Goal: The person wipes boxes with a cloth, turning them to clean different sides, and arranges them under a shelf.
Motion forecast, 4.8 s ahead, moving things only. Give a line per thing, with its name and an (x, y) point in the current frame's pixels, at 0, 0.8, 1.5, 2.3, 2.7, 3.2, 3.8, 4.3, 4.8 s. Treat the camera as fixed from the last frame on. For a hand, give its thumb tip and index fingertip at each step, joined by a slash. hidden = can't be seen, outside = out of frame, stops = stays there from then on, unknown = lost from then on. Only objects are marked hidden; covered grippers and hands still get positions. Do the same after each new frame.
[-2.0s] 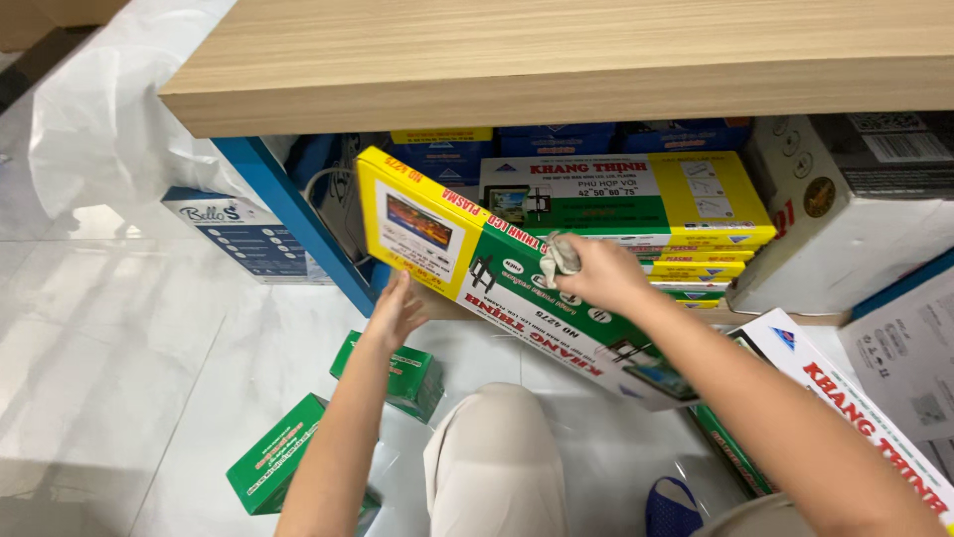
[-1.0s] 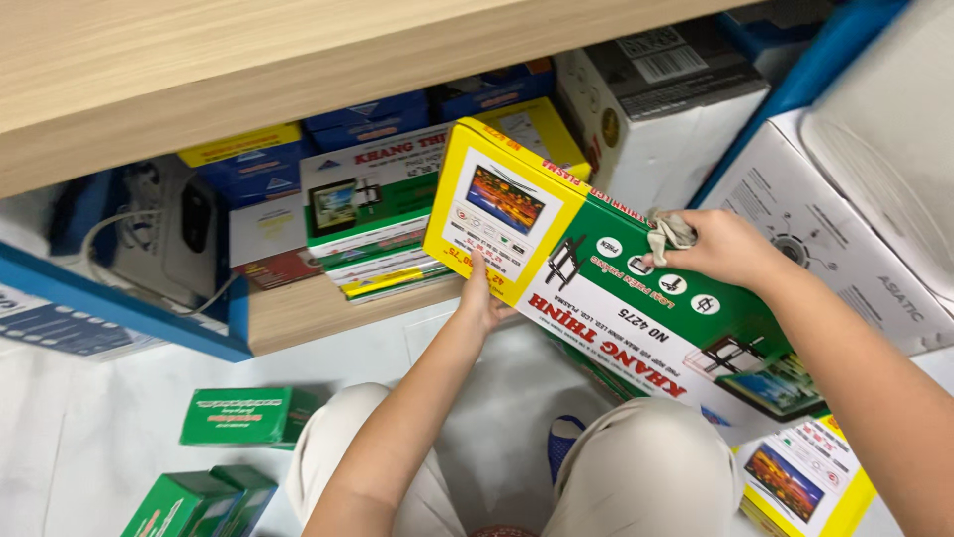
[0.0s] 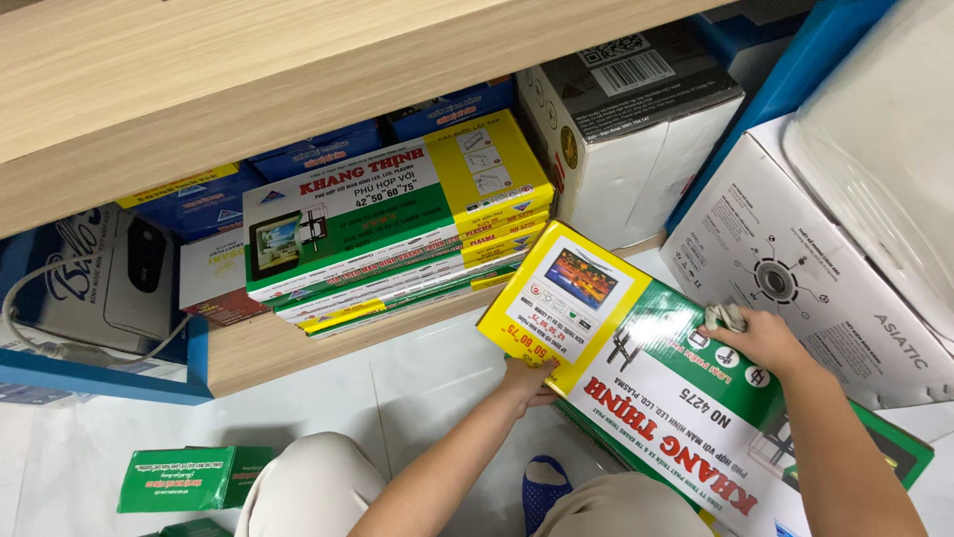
green, yellow and white Khang Thinh TV mount box: (689, 391) (619, 359) stops
green, yellow and white Khang Thinh TV mount box: (394, 200) (394, 200) (394, 200) (376, 224) (382, 223) (384, 215) (393, 212) (387, 216) (396, 222)
crumpled grey cloth: (724, 318) (721, 289) (411, 300) (346, 320) (354, 317) (358, 315) (374, 308) stops
left hand: (552, 363)/(546, 359) (475, 335)/(473, 344) (217, 336)/(188, 339) (274, 325)/(240, 318) (304, 316)/(271, 311) (303, 308)/(279, 306) (287, 295)/(258, 281) (273, 328)/(252, 309) (285, 334)/(269, 324)
right hand: (703, 335)/(717, 322) (714, 282)/(723, 287) (428, 266)/(409, 270) (368, 277)/(340, 288) (393, 278)/(349, 282) (381, 274)/(356, 278) (391, 267)/(370, 271) stops

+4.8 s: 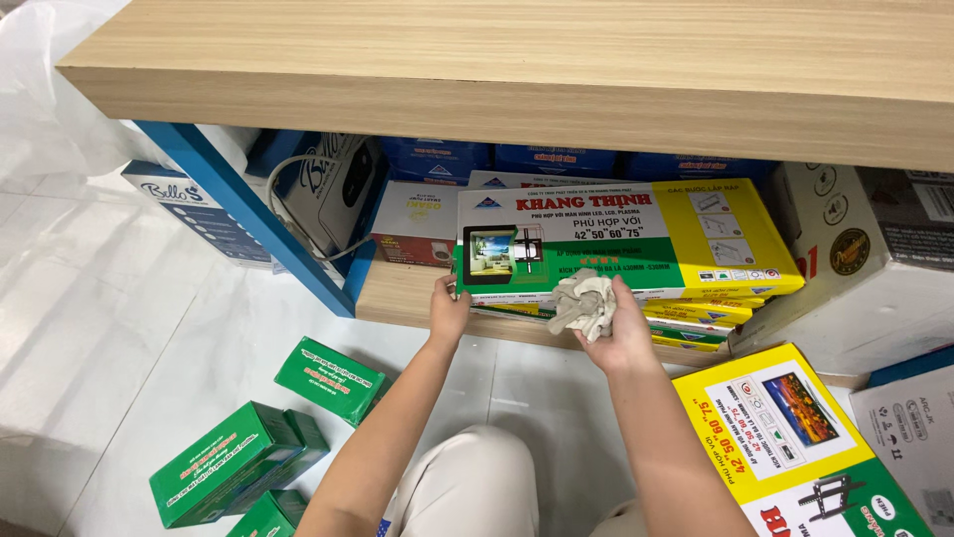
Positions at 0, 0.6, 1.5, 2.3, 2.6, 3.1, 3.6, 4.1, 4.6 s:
green, yellow and white Khang Thinh TV mount box: (623, 240) (627, 246) (621, 261) (624, 260) (625, 257) (624, 261) (625, 258) (622, 259) (610, 283)
crumpled grey cloth: (583, 304) (587, 311) (581, 308) (577, 313) (579, 308) (581, 309) (580, 308) (594, 307) (522, 295)
left hand: (465, 291)/(454, 276) (465, 293)/(450, 282) (487, 329)/(467, 283) (485, 325)/(497, 301) (483, 329)/(496, 300) (481, 329)/(495, 300) (482, 334)/(495, 300) (475, 293)/(456, 292) (460, 306)/(460, 302)
right hand: (618, 279)/(592, 278) (622, 282)/(591, 277) (616, 282)/(591, 280) (608, 283)/(585, 282) (612, 283)/(589, 282) (615, 283)/(590, 280) (612, 284)/(590, 281) (629, 288)/(609, 282) (525, 315)/(522, 296)

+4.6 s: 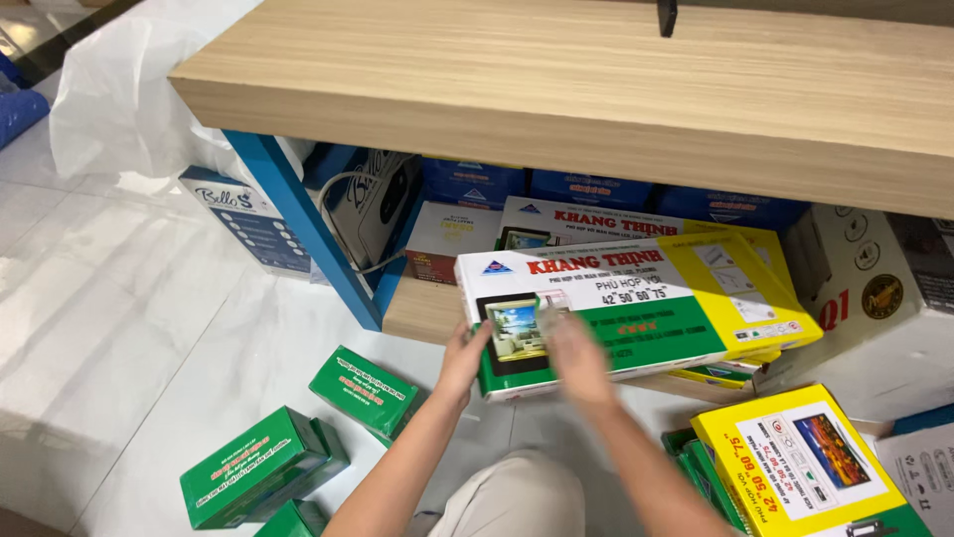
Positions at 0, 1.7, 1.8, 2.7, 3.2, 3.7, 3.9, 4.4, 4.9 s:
green, yellow and white Khang Thinh TV mount box: (634, 312) (547, 328) (549, 331) (533, 324) (540, 329) (531, 325) (535, 331) (537, 343) (558, 384)
crumpled grey cloth: (552, 318) (606, 298) (497, 310) (644, 338) (424, 259) (685, 299) (656, 283) (519, 213) hidden
left hand: (488, 325)/(486, 321) (381, 348)/(362, 310) (385, 349)/(366, 309) (376, 357)/(351, 308) (379, 349)/(356, 304) (376, 348)/(353, 305) (378, 350)/(355, 304) (392, 361)/(369, 290) (543, 370)/(589, 290)
right hand: (554, 337)/(550, 318) (599, 325)/(597, 305) (515, 352)/(500, 327) (628, 336)/(658, 324) (431, 300)/(424, 252) (666, 302)/(685, 295) (643, 299)/(660, 289) (497, 264)/(507, 212) (666, 319)/(634, 291)

